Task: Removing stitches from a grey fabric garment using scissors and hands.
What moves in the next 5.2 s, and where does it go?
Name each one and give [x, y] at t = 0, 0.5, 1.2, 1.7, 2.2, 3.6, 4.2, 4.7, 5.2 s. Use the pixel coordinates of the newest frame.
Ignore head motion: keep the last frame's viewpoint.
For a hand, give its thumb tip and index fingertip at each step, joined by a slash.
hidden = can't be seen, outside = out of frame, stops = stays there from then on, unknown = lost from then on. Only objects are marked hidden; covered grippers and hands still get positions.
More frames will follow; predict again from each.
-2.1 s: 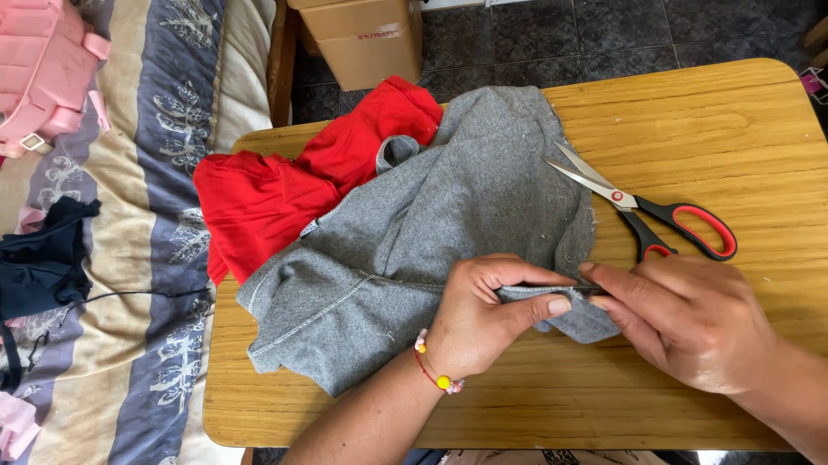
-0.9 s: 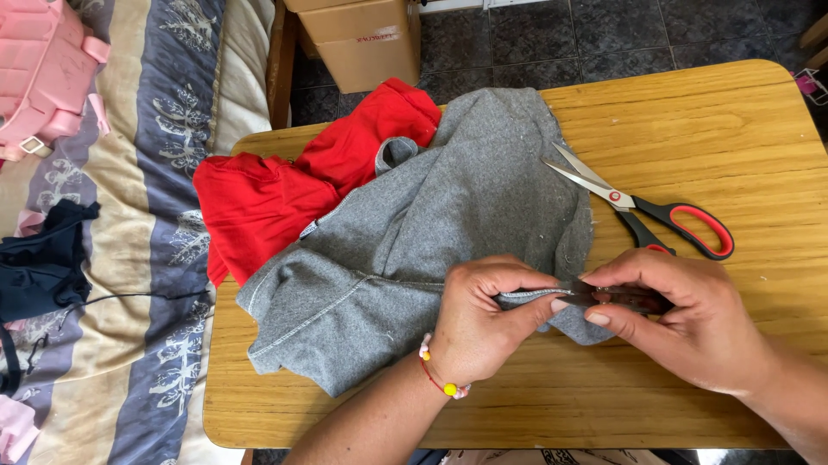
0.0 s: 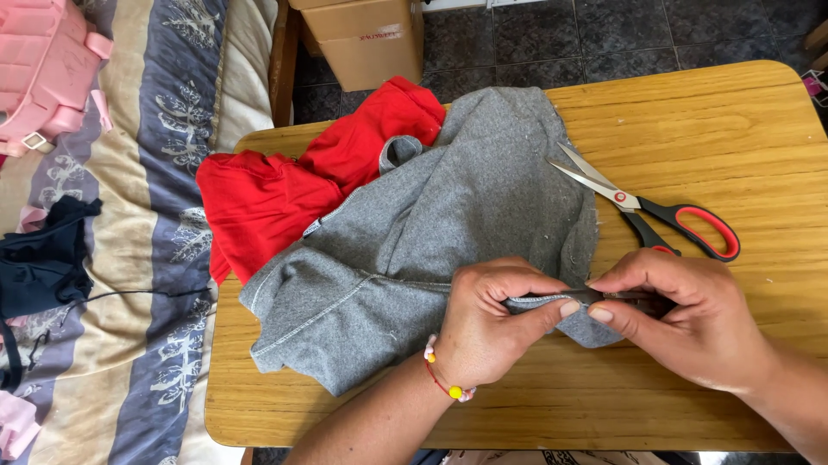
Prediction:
black and red scissors: [643, 209] [643, 209] [643, 209] [645, 209] [649, 226] [645, 302] [655, 304] [649, 305] [664, 299]
small metal thread snips: [621, 298] [623, 300] [700, 193] [721, 195] stops
left hand: [577, 304]/[574, 300] [576, 305]/[574, 300] [571, 295]/[570, 290] [568, 289]/[566, 284] [568, 291]/[569, 285] [572, 305]/[572, 288] [570, 300]/[569, 289] [572, 307]/[571, 295] [569, 313]/[569, 288]
right hand: [598, 314]/[597, 289] [603, 316]/[600, 292] [673, 199]/[683, 183] [668, 247]/[687, 220] [681, 272]/[698, 245] [664, 356]/[684, 299] [677, 354]/[704, 308] [666, 356]/[707, 306] [693, 333]/[717, 301]

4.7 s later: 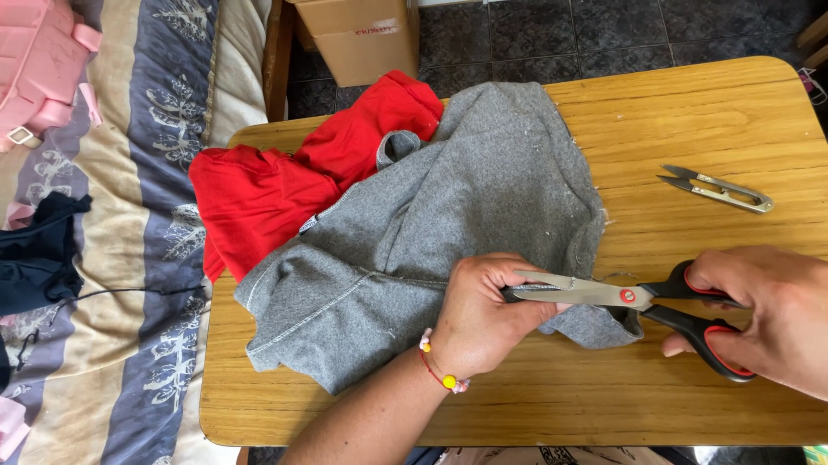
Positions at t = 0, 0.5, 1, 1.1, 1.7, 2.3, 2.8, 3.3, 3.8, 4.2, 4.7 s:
black and red scissors: [648, 300] [660, 293] [685, 295] [687, 294] [672, 296] [658, 300] [647, 298] [645, 298] stops
left hand: [571, 303]/[569, 290] [569, 309]/[568, 283] [500, 281]/[499, 287] [522, 278]/[524, 281] [559, 290]/[560, 276] [556, 302]/[556, 291] [557, 302]/[557, 291] [551, 301]/[557, 294] [550, 304]/[562, 293] [544, 304]/[562, 293] [564, 307]/[568, 299]
right hand: [663, 351]/[704, 301] [689, 328]/[713, 296] [722, 325]/[753, 304] [712, 331]/[752, 301] [713, 321]/[733, 298] [671, 353]/[708, 301] [660, 350]/[693, 297] [655, 348]/[683, 298] [654, 343]/[683, 292] [651, 344]/[683, 295] [655, 327]/[683, 311]

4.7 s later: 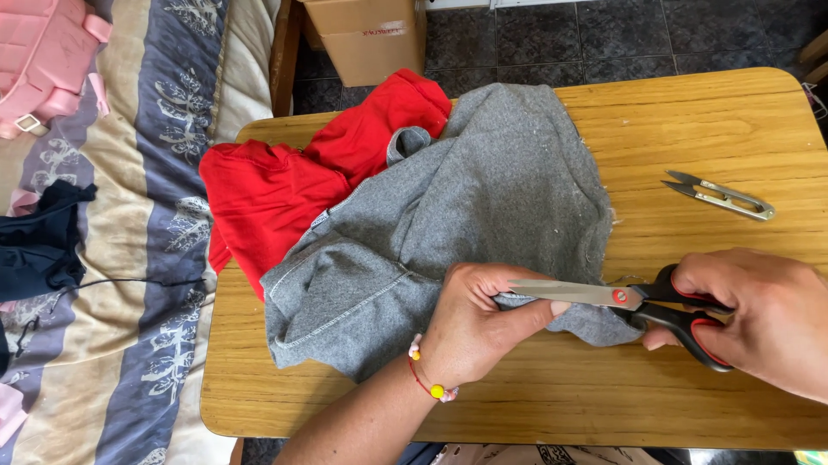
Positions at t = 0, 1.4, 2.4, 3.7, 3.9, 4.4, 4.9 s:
black and red scissors: [640, 300] [668, 303] [662, 301] [634, 305] [633, 304] [628, 302] [617, 301]
left hand: [568, 304]/[573, 297] [501, 308]/[498, 309] [544, 287]/[554, 289] [544, 306]/[552, 296] [548, 304]/[551, 297] [552, 302]/[557, 290] [546, 308]/[558, 292]
right hand: [656, 329]/[683, 314] [675, 357]/[711, 302] [671, 354]/[707, 302] [643, 353]/[672, 308] [643, 350]/[668, 307] [647, 345]/[664, 307] [632, 361]/[645, 289]

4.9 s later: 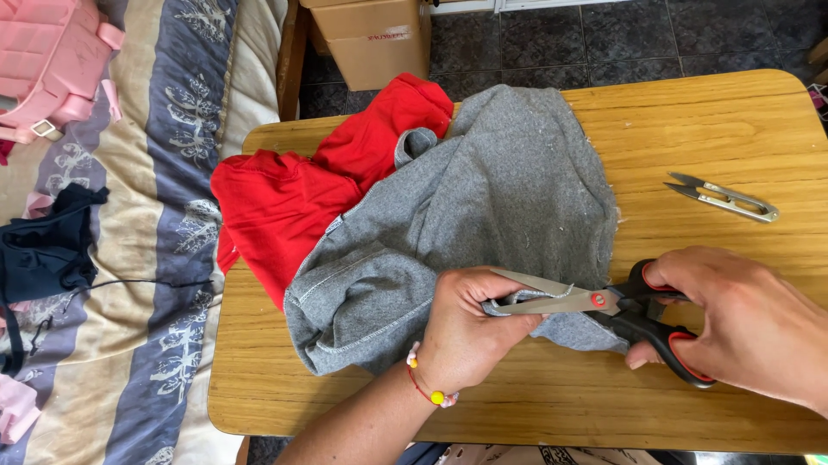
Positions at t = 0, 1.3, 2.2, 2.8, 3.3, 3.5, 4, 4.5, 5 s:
black and red scissors: [618, 302] [624, 302] [626, 303] [628, 305] [623, 305] [631, 303] [655, 297] [665, 297] [651, 299]
left hand: [546, 308]/[558, 292] [536, 308]/[543, 290] [541, 303]/[546, 294] [539, 305]/[546, 295] [543, 308]/[548, 303] [546, 312]/[545, 290] [447, 300]/[442, 307] [507, 282]/[516, 278] [550, 300]/[533, 281]
right hand: [634, 362]/[647, 290] [631, 355]/[654, 302] [632, 352]/[661, 310] [632, 355]/[666, 313] [629, 355]/[657, 308] [634, 355]/[665, 312] [655, 350]/[698, 312] [660, 351]/[712, 316] [651, 350]/[696, 314]

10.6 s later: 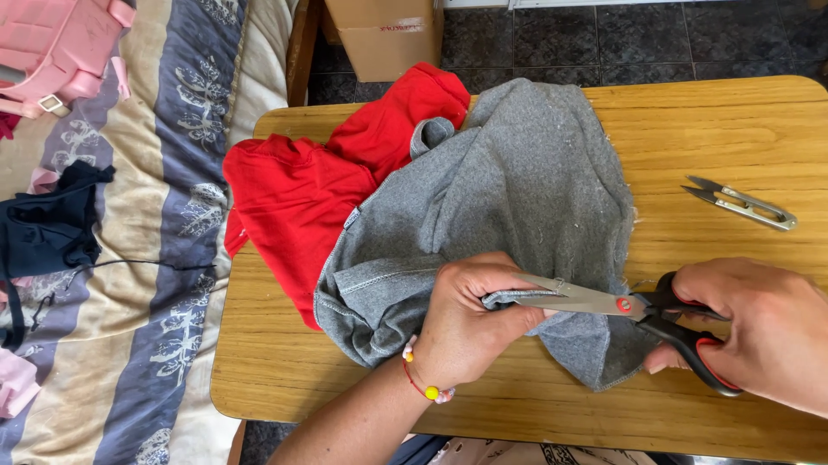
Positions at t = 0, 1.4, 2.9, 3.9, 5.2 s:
black and red scissors: [644, 309] [667, 307] [680, 298] [673, 305] [663, 305]
left hand: [554, 308]/[556, 292] [529, 290]/[529, 300] [499, 294]/[414, 297] [534, 286]/[534, 276] [540, 314]/[558, 291]
right hand: [646, 367]/[677, 312] [667, 360]/[713, 316] [672, 352]/[745, 320] [667, 356]/[712, 314] [655, 353]/[708, 319]

